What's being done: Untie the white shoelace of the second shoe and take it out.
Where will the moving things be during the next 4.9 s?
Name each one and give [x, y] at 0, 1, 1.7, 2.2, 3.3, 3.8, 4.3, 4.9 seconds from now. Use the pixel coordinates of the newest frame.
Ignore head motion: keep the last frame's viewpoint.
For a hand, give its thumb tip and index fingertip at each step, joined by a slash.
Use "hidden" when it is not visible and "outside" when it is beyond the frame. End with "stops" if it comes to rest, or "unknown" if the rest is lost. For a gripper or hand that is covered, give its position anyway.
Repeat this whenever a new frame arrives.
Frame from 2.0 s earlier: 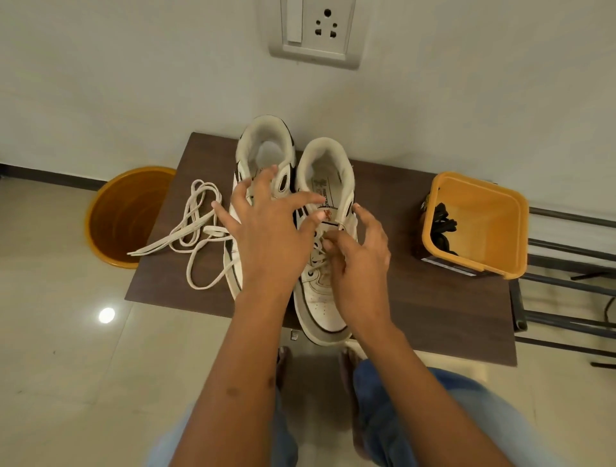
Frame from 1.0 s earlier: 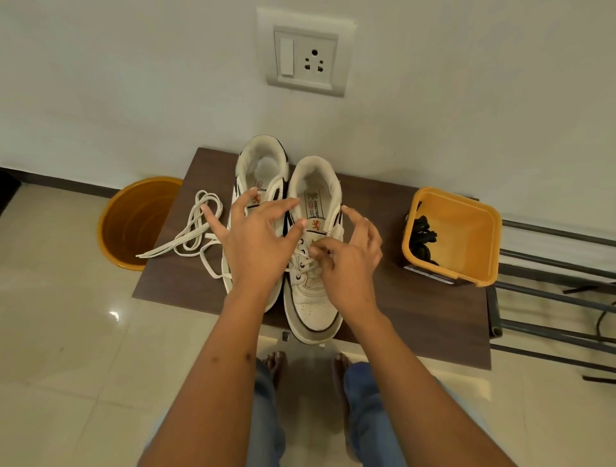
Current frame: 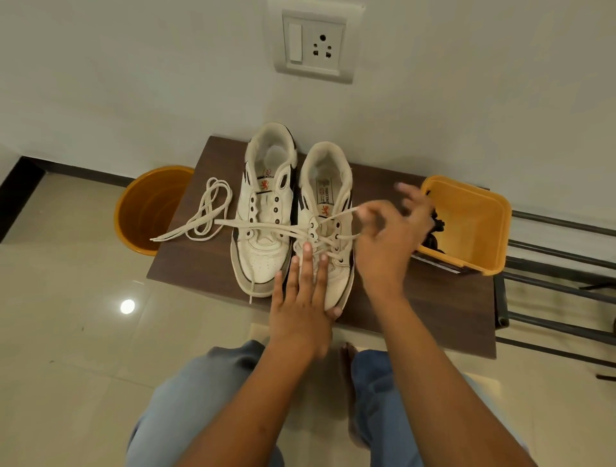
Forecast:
white sneaker: [325, 227] [336, 218] [346, 215] [350, 211] [349, 216] [347, 212] [349, 214] [351, 215]
white shoelace: [323, 235] [326, 226] [342, 235] [331, 231] [343, 236] [337, 230] [337, 229] [348, 231]
left hand: [337, 296]/[318, 250] [332, 294]/[323, 241] [318, 292]/[323, 235] [344, 294]/[329, 230] [330, 293]/[314, 233] [343, 283]/[317, 226] [345, 266]/[318, 221] [348, 259]/[317, 222]
right hand: [362, 212]/[359, 212] [345, 207]/[342, 198] [396, 220]/[407, 202] [336, 224]/[336, 224] [366, 232]/[363, 231] [348, 224]/[345, 216] [347, 215]/[343, 216] [379, 226]/[372, 222]

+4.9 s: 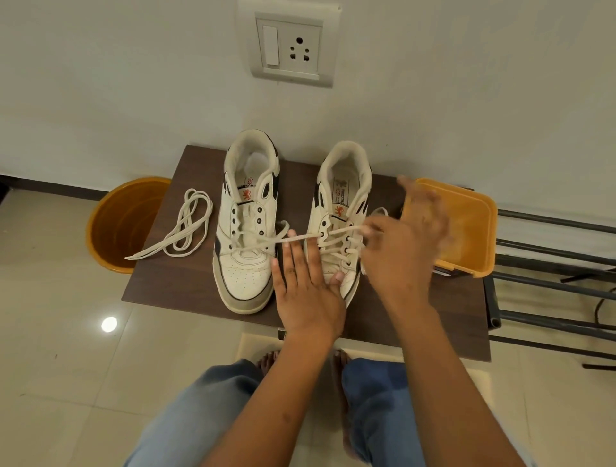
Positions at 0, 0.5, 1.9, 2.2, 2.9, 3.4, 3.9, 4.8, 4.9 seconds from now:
white sneaker: [339, 223] [337, 220] [336, 220] [338, 224] [340, 229] [326, 215] [320, 215] stops
white shoelace: [336, 239] [325, 238] [328, 241] [342, 239] [352, 248] [344, 235] [344, 230] [341, 235] [339, 235]
left hand: [338, 269]/[303, 232] [336, 265]/[304, 233] [335, 265]/[302, 230] [339, 264]/[304, 229] [329, 245]/[323, 204] [323, 234]/[327, 217] [332, 230]/[328, 228] [323, 224]/[320, 230] [304, 217]/[310, 219]
right hand: [368, 233]/[360, 229] [332, 234]/[326, 234] [334, 234]/[332, 229] [365, 226]/[365, 223] [325, 288]/[356, 255] [327, 284]/[353, 244] [306, 272]/[354, 236] [306, 282]/[342, 251] [305, 276]/[342, 250]

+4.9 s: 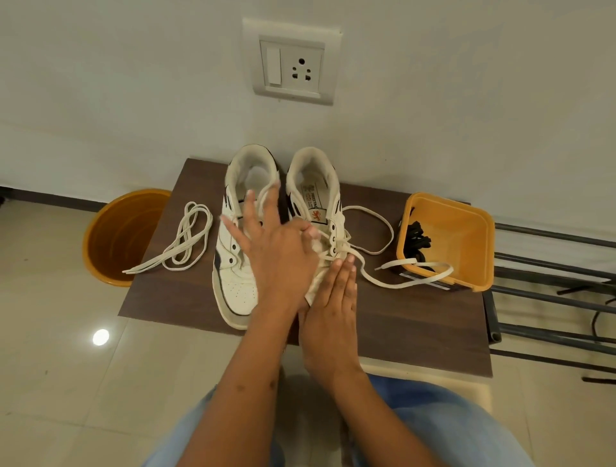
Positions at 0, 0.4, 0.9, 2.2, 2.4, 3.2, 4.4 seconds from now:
white shoelace: [339, 248] [337, 243] [327, 245] [322, 243] [331, 248] [310, 254] [328, 254]
left hand: [305, 231]/[310, 233] [308, 225]/[312, 221] [258, 205]/[267, 205] [292, 206]/[294, 203] [319, 237]/[315, 237] [276, 216]/[279, 202] [319, 241]/[309, 239]
right hand: [306, 290]/[343, 263] [305, 292]/[335, 260] [299, 291]/[324, 257] [294, 289]/[324, 252] [303, 294]/[326, 256] [295, 292]/[327, 249] [298, 295]/[322, 250]

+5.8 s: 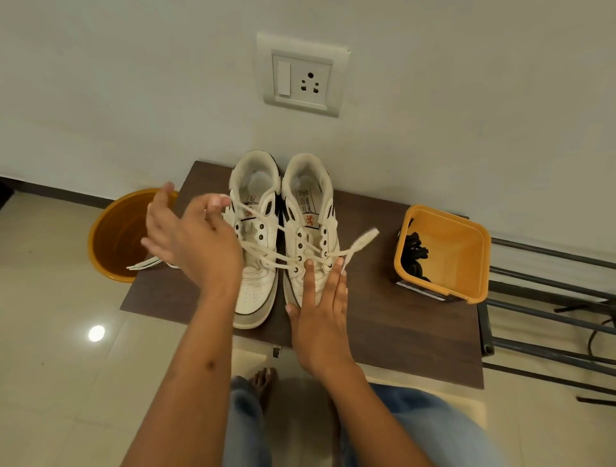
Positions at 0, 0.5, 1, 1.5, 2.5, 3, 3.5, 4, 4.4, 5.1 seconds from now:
white shoelace: [294, 246] [325, 257] [318, 255] [322, 257] [306, 260] [313, 257] [329, 255] [324, 261] [301, 268] [305, 266]
left hand: [216, 207]/[224, 199] [315, 247]/[314, 249] [293, 232]/[301, 222] [316, 245]/[312, 245] [310, 238]/[308, 212] [306, 237]/[294, 185] [306, 237]/[291, 187] [306, 237]/[288, 191] stops
right hand: [290, 297]/[315, 255] [293, 300]/[317, 256] [291, 296]/[313, 254] [291, 296]/[317, 255] [313, 260]/[309, 253] [331, 259]/[321, 242] [374, 257]/[373, 245] [370, 237]/[363, 232] [312, 265]/[309, 260] [320, 260]/[314, 258]

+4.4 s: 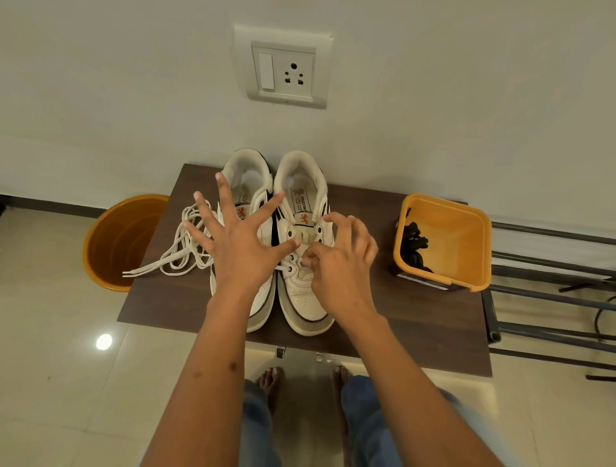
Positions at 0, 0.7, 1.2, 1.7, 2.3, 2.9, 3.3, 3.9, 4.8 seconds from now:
white shoelace: [298, 267] [302, 265] [302, 268] [323, 251] [369, 244] [342, 251] [367, 261] [348, 258] [382, 252]
left hand: [298, 238]/[279, 189] [298, 237]/[278, 189] [304, 236]/[282, 190] [301, 236]/[279, 191] [299, 237]/[281, 191] [316, 303]/[276, 243] [326, 334]/[315, 286] [338, 319]/[329, 277] [334, 316]/[321, 273]
right hand: [309, 263]/[306, 258] [317, 257]/[311, 256] [307, 269]/[303, 263] [342, 243]/[336, 229] [424, 228]/[427, 229] [337, 265]/[336, 264] [393, 269]/[388, 260] [360, 257]/[355, 257] [446, 241]/[449, 242]

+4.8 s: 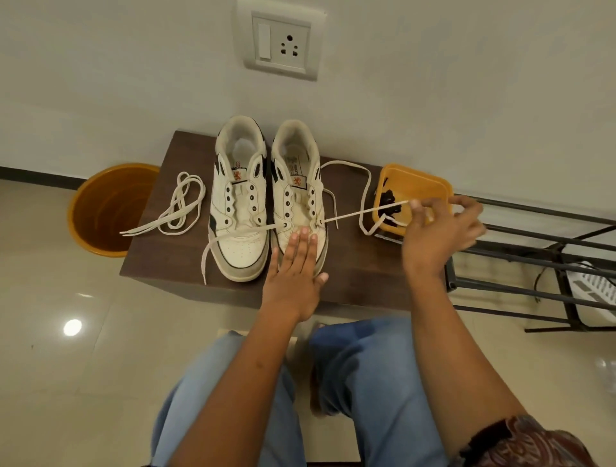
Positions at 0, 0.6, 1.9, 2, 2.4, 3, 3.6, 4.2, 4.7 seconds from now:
white shoelace: [364, 211] [366, 212] [374, 216] [389, 216] [434, 144] hidden hidden hidden hidden
left hand: [322, 266]/[311, 230] [313, 263]/[313, 232] [336, 246]/[332, 210] [347, 247]/[360, 205] [250, 156]/[275, 162] unknown
right hand: [416, 201]/[418, 202] [385, 215]/[385, 211] [371, 236]/[366, 234] [357, 244]/[346, 239] [514, 114]/[505, 113] unknown

